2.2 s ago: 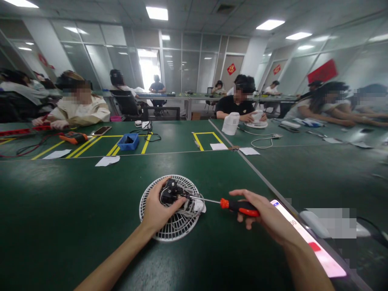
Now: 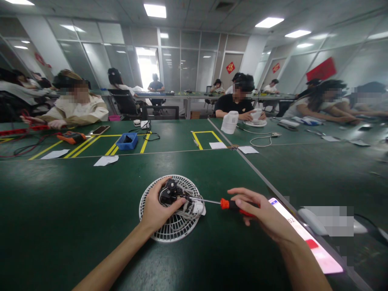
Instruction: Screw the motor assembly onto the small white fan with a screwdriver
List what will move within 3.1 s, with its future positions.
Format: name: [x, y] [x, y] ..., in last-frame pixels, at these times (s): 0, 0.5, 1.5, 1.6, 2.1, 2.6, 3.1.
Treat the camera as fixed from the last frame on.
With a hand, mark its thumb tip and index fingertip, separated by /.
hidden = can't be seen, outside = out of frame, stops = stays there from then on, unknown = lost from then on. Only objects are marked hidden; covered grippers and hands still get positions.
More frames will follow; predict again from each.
right hand: [234, 198]/[228, 192] [235, 208]/[230, 194] [233, 209]/[230, 196] [233, 206]/[228, 196] [238, 195]/[237, 188] [232, 192]/[238, 175] [215, 192]/[216, 185]

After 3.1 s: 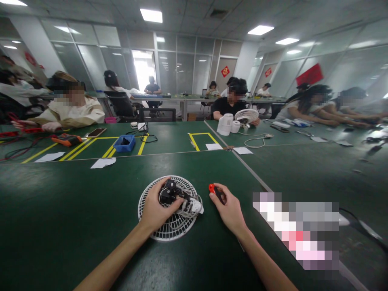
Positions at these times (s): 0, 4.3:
small white fan grille with black motor assembly: [170, 207] [24, 242]

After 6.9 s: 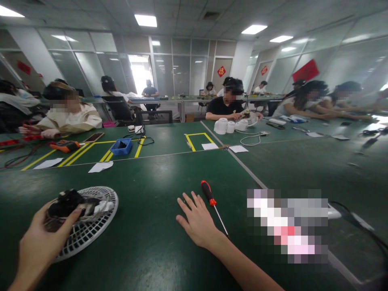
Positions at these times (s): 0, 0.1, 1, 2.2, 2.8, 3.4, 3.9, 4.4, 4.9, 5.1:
red and black screwdriver: [213, 203] [213, 203] [213, 203] [213, 203] [213, 203] [211, 197] [208, 201] [199, 201] [203, 195] [202, 194]
right hand: [176, 216]/[177, 199] [176, 216]/[179, 198] [193, 211]/[184, 212] [179, 218]/[171, 207] [179, 218]/[169, 206] [205, 192]/[207, 181] [204, 192]/[206, 181] [205, 190]/[209, 178] [211, 187]/[218, 181] [211, 187]/[218, 181]

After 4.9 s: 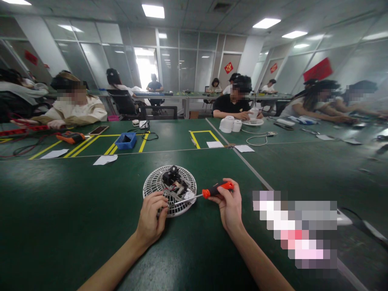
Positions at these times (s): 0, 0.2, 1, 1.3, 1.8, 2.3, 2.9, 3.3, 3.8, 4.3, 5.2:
red and black screwdriver: [208, 193] [208, 193] [205, 203] [202, 214] [212, 217] [215, 220] [215, 219] [216, 216] [216, 214] [210, 213] [212, 216]
left hand: [164, 206]/[167, 205] [164, 206]/[167, 205] [161, 202]/[164, 198] [158, 203]/[162, 200] [164, 214]/[170, 209] [167, 216]/[173, 212] [171, 213]/[175, 210] [175, 210]/[177, 205] [170, 206]/[177, 200] [166, 205]/[174, 200] [169, 207]/[175, 203]
right hand: [217, 186]/[224, 180] [217, 186]/[224, 181] [212, 209]/[213, 199] [207, 220]/[204, 215] [214, 214]/[213, 220] [213, 221]/[215, 224] [218, 233]/[218, 219] [213, 214]/[213, 219] [213, 220]/[213, 211] [207, 209]/[208, 219] [207, 220]/[208, 221]

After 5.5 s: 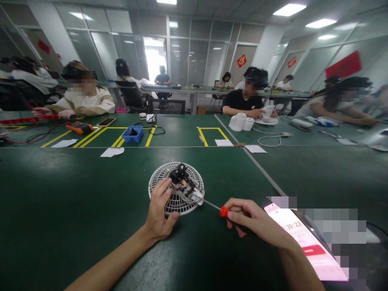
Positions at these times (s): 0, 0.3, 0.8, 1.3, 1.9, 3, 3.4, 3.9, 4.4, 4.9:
left hand: [174, 213]/[170, 190] [180, 190]/[182, 179] [184, 189]/[184, 179] [184, 187]/[183, 182] [185, 186]/[184, 183] [184, 186]/[183, 183] stops
right hand: [222, 213]/[222, 217] [224, 205]/[223, 212] [221, 204]/[220, 212] [219, 217]/[220, 210] [222, 206]/[225, 217] [223, 202]/[223, 215] [221, 206]/[221, 207] [219, 211]/[220, 206] [221, 217]/[220, 201] [222, 208]/[222, 198]

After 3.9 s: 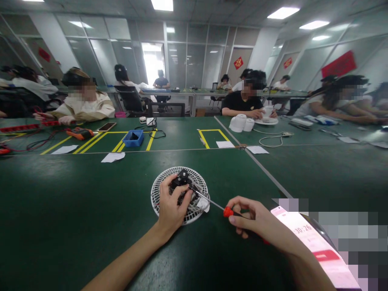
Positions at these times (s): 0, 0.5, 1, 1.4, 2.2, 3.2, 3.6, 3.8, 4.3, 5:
right hand: [226, 218]/[226, 212] [228, 224]/[226, 206] [230, 214]/[228, 204] [228, 210]/[226, 207] [225, 223]/[226, 209] [230, 206]/[238, 212] [230, 206]/[228, 206] [229, 207]/[222, 198] [246, 186]/[225, 189] [236, 202]/[226, 197]

